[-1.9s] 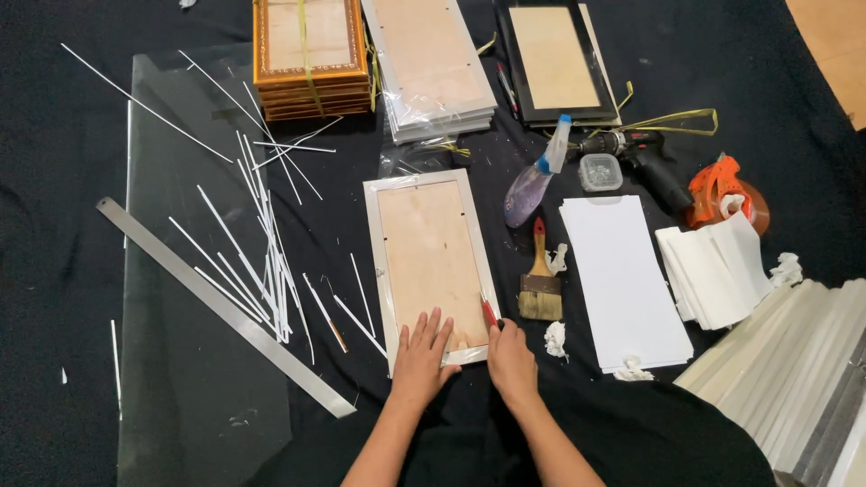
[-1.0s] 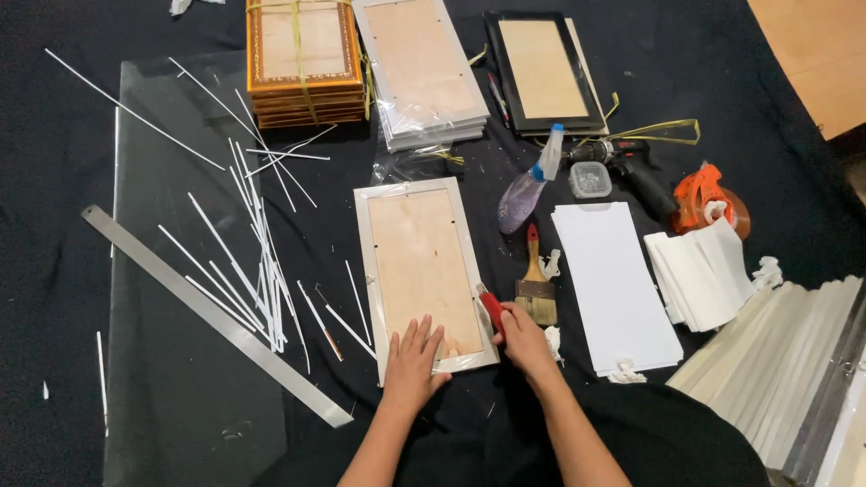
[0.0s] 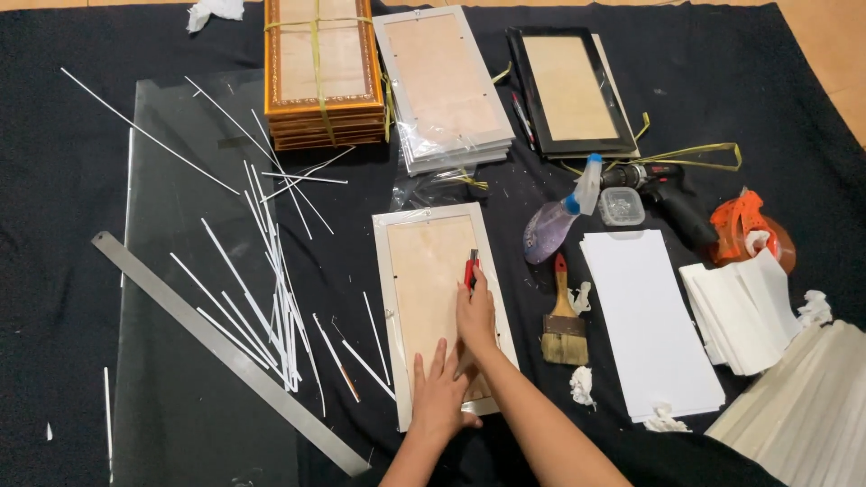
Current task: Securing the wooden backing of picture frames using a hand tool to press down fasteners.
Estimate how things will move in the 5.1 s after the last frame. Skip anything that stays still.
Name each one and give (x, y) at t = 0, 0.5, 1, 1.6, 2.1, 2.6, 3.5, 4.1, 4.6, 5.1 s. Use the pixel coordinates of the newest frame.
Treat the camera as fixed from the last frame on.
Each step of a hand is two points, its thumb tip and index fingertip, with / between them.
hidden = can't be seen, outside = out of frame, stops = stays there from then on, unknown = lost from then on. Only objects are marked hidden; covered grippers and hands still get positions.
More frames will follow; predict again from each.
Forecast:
red utility knife: (471, 272) (484, 271) (489, 269) (482, 254) (447, 235) (442, 228) (450, 211) (452, 207) (447, 228) (422, 306)
left hand: (479, 426)/(477, 360) (479, 426)/(483, 354) (480, 424)/(484, 352) (486, 416)/(484, 355) (483, 401)/(476, 338) (480, 403)/(475, 338) (479, 402)/(474, 338) (479, 402)/(473, 338) (481, 399)/(473, 336) (399, 338)/(365, 312)
right hand: (465, 284)/(475, 267) (490, 280)/(488, 268) (503, 275)/(494, 267) (486, 258)/(483, 249) (456, 246)/(452, 229) (460, 243)/(450, 223) (471, 210)/(458, 204) (475, 201)/(460, 206) (449, 235)/(448, 230) (425, 325)/(425, 299)

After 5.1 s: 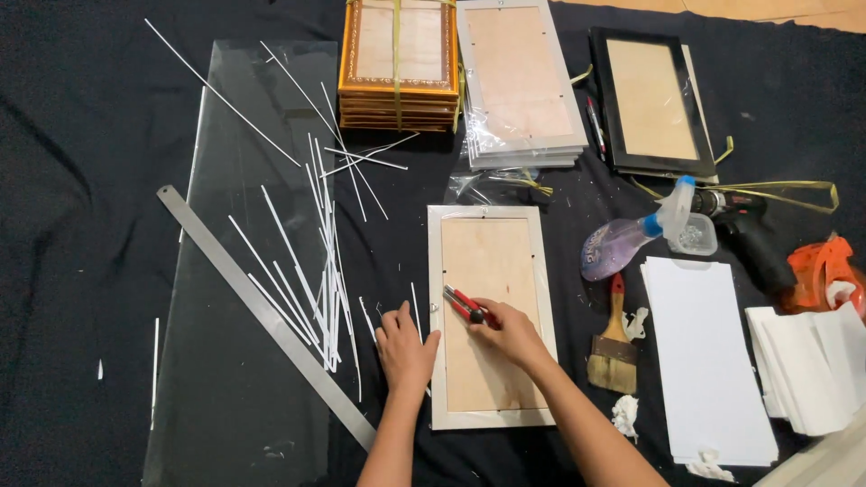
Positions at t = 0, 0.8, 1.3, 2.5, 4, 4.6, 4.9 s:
red utility knife: (470, 307) (472, 279) (474, 279) (457, 274) (432, 273) (583, 371) (573, 341)
left hand: (439, 335)/(408, 303) (450, 342)/(426, 300) (448, 343)/(427, 300) (451, 340)/(426, 298) (445, 339)/(428, 310) (436, 333)/(423, 300) (449, 349)/(424, 302)
right hand: (471, 327)/(472, 300) (481, 293)/(476, 275) (484, 290)/(477, 272) (461, 287)/(464, 275) (396, 284)/(398, 290) (593, 371)/(585, 363) (579, 350)/(572, 357)

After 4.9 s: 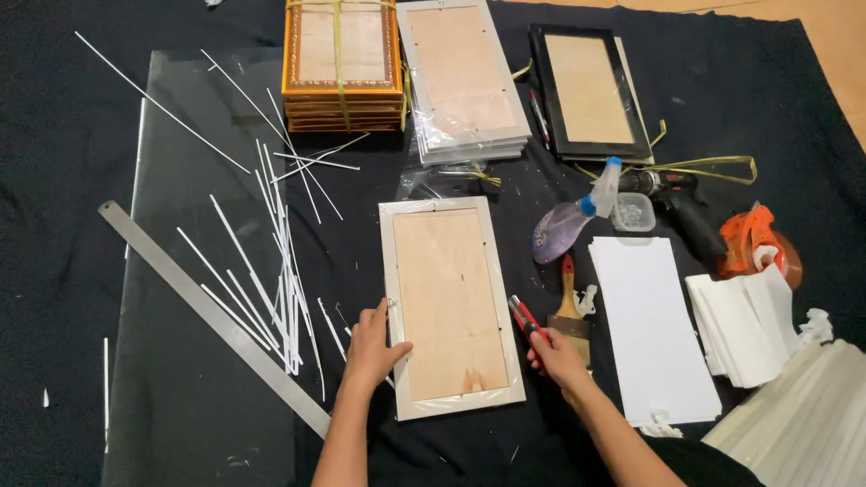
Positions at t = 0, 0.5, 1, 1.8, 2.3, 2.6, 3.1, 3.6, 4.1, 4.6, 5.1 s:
red utility knife: (529, 325) (517, 332) (504, 334) (510, 328) (528, 356) (519, 324) (506, 329) (510, 327) (526, 349) (519, 350) (469, 348)
wooden frame backing board: (449, 300) (449, 300) (449, 300) (449, 300) (449, 300) (449, 300) (449, 300) (449, 300) (446, 299) (443, 294) (396, 294)
left hand: (410, 343)/(383, 300) (409, 341)/(379, 299) (409, 342)/(382, 298) (407, 344)/(383, 301) (406, 344)/(383, 300) (441, 359)/(421, 307) (423, 346)/(393, 303) (422, 350)/(396, 303) (420, 351)/(397, 303) (434, 343)/(399, 302) (409, 334)/(393, 294)
right hand: (534, 333)/(529, 340) (517, 352)/(523, 322) (509, 374)/(509, 327) (526, 350)/(515, 322) (527, 344)/(516, 326) (534, 340)/(521, 312) (521, 355)/(513, 324) (525, 344)/(515, 321) (524, 333)/(514, 321) (514, 335)/(499, 321) (478, 365)/(471, 329)

